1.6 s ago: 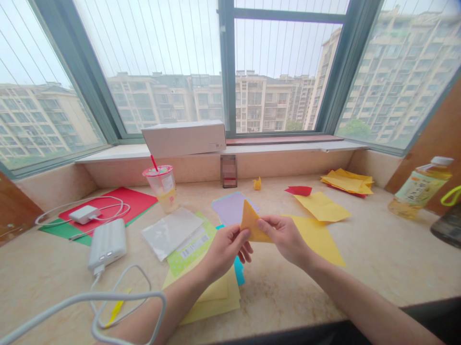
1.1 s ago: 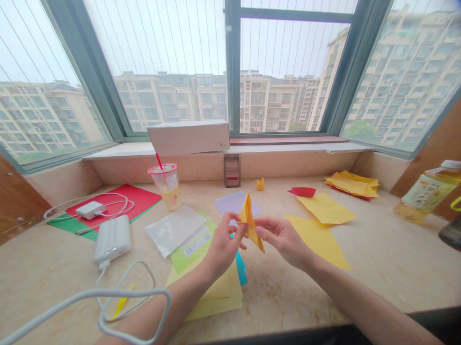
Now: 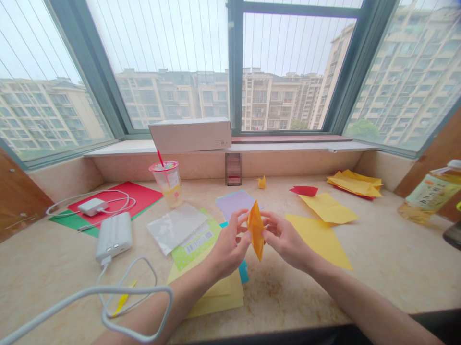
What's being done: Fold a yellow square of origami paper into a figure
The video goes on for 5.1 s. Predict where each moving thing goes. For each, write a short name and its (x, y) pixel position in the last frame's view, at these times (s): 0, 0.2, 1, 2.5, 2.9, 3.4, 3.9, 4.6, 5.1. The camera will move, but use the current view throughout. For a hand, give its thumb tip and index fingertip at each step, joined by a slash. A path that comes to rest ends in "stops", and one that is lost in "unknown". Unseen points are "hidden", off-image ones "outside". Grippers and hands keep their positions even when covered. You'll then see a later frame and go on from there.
folded yellow origami paper: (256, 229) (257, 229) (256, 232) (261, 236) (266, 239) (260, 235) (250, 223) (254, 217) (254, 219)
left hand: (254, 231)/(253, 215) (257, 234)/(256, 216) (248, 230)/(256, 222) (251, 231)/(250, 240) (252, 233)/(254, 247) (254, 230)/(253, 243) (251, 223)/(252, 234) (249, 225)/(248, 237) (252, 214)/(250, 231)
right hand: (258, 231)/(251, 217) (258, 234)/(251, 218) (266, 226)/(264, 222) (264, 222)/(262, 224) (268, 221)/(266, 227) (259, 229)/(255, 220) (260, 220)/(255, 235) (259, 220)/(254, 229) (257, 222)/(252, 228)

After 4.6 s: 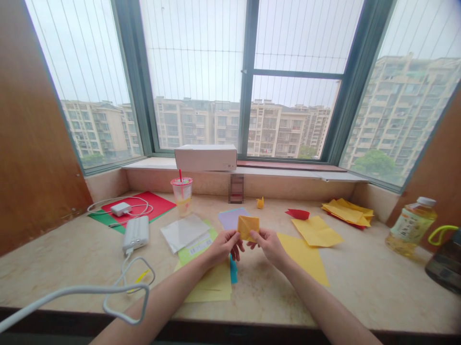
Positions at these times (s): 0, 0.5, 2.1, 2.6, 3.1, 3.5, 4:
plastic drink cup with red straw: (183, 196) (183, 196) (181, 196) (200, 196) (266, 293) (275, 299) (273, 295)
right hand: (251, 231)/(248, 239) (249, 231)/(246, 238) (171, 206)/(179, 194) (189, 214)/(196, 201) (255, 321)/(259, 277) (260, 321)/(268, 270) (258, 336)/(269, 268)

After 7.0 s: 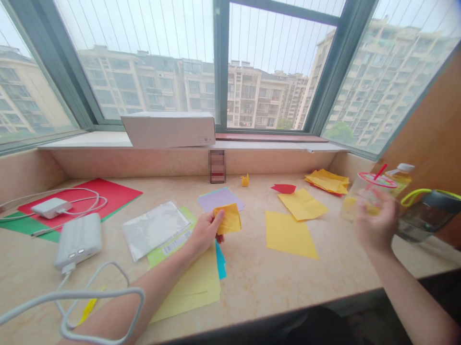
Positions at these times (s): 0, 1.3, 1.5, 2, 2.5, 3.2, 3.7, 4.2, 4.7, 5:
folded yellow origami paper: (228, 219) (230, 213) (231, 215) (237, 222) (226, 204) (230, 207) (229, 205) (229, 208) (233, 214) (233, 216)
plastic drink cup with red straw: (366, 199) (335, 196) stops
left hand: (227, 210)/(226, 224) (222, 211)/(225, 203) (221, 211)/(221, 199) (229, 219)/(228, 216) (226, 211)/(222, 213) (228, 215)/(228, 208) (227, 218)/(222, 197) (225, 214)/(226, 200) (227, 219)/(232, 203) (226, 216)/(231, 206)
right hand: (348, 197)/(351, 188) (238, 207)/(239, 199) (238, 208)/(237, 203) (239, 208)/(237, 199) (243, 204)/(243, 197) (242, 206)/(242, 197) (237, 207)/(234, 206) (229, 222)/(231, 216) (233, 217)/(232, 220) (234, 217)/(233, 214)

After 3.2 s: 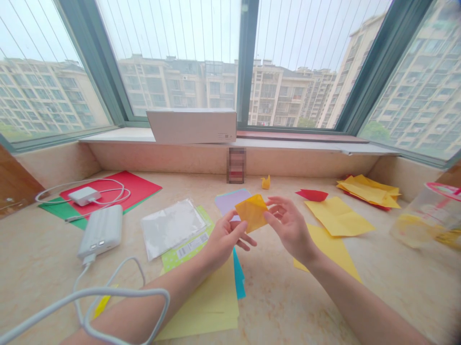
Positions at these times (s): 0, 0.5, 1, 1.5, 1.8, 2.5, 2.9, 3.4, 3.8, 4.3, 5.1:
folded yellow origami paper: (253, 212) (252, 210) (251, 213) (256, 221) (256, 223) (257, 232) (257, 232) (262, 229) (263, 234) (254, 220) (258, 224)
left hand: (251, 221)/(249, 213) (250, 226)/(244, 199) (247, 220)/(247, 203) (249, 226)/(255, 207) (248, 222)/(253, 211) (250, 224)/(253, 221) (250, 220)/(253, 215) (256, 228)/(261, 226) (262, 236)/(269, 248) (257, 228)/(264, 226) (266, 239)/(272, 241)
right hand: (267, 213)/(267, 202) (261, 213)/(256, 211) (251, 230)/(253, 222) (256, 224)/(254, 227) (257, 224)/(255, 220) (264, 226)/(254, 227) (266, 226)/(253, 227) (260, 223)/(258, 210) (262, 222)/(265, 199) (261, 235)/(257, 226) (258, 227)/(260, 205)

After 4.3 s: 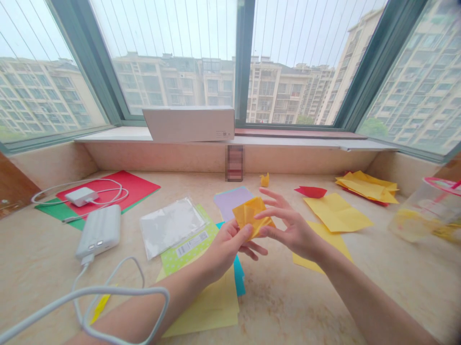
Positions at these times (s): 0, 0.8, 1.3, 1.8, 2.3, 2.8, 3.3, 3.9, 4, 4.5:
folded yellow origami paper: (253, 218) (257, 222) (259, 219) (263, 215) (259, 221) (252, 218) (248, 228) stops
left hand: (256, 226)/(263, 223) (266, 237)/(271, 239) (265, 236)/(268, 237) (262, 230)/(265, 237) (263, 232)/(266, 241) (259, 227)/(263, 228) (256, 224)/(264, 229) (259, 228)/(264, 228) (259, 228)/(264, 228) (257, 225)/(261, 232)
right hand: (260, 232)/(256, 223) (257, 225)/(259, 203) (258, 222)/(255, 220) (261, 215)/(257, 214) (256, 222)/(254, 222) (263, 217)/(264, 211) (258, 224)/(251, 222) (260, 222)/(257, 209) (262, 222)/(256, 210) (262, 225)/(249, 223)

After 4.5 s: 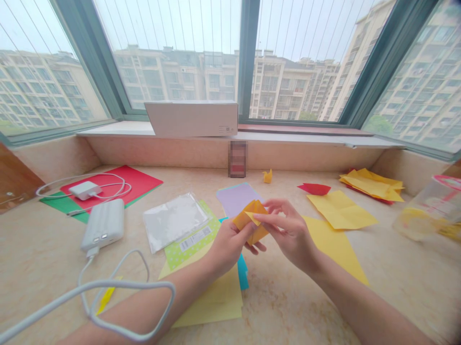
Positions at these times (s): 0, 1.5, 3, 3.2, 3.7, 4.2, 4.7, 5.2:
folded yellow origami paper: (252, 221) (256, 217) (262, 221) (262, 220) (256, 212) (255, 214) (250, 211) (250, 216)
left hand: (261, 221)/(265, 228) (255, 216)/(251, 211) (256, 219)/(253, 230) (256, 218)/(253, 228) (251, 212)/(248, 200) (248, 211)/(249, 200) (241, 203)/(244, 204) (241, 209)/(246, 210)
right hand: (266, 221)/(253, 218) (264, 209)/(264, 216) (262, 211)/(253, 216) (262, 211)/(254, 214) (254, 222)/(259, 196) (265, 209)/(261, 205) (264, 212)/(263, 205) (264, 216)/(258, 210)

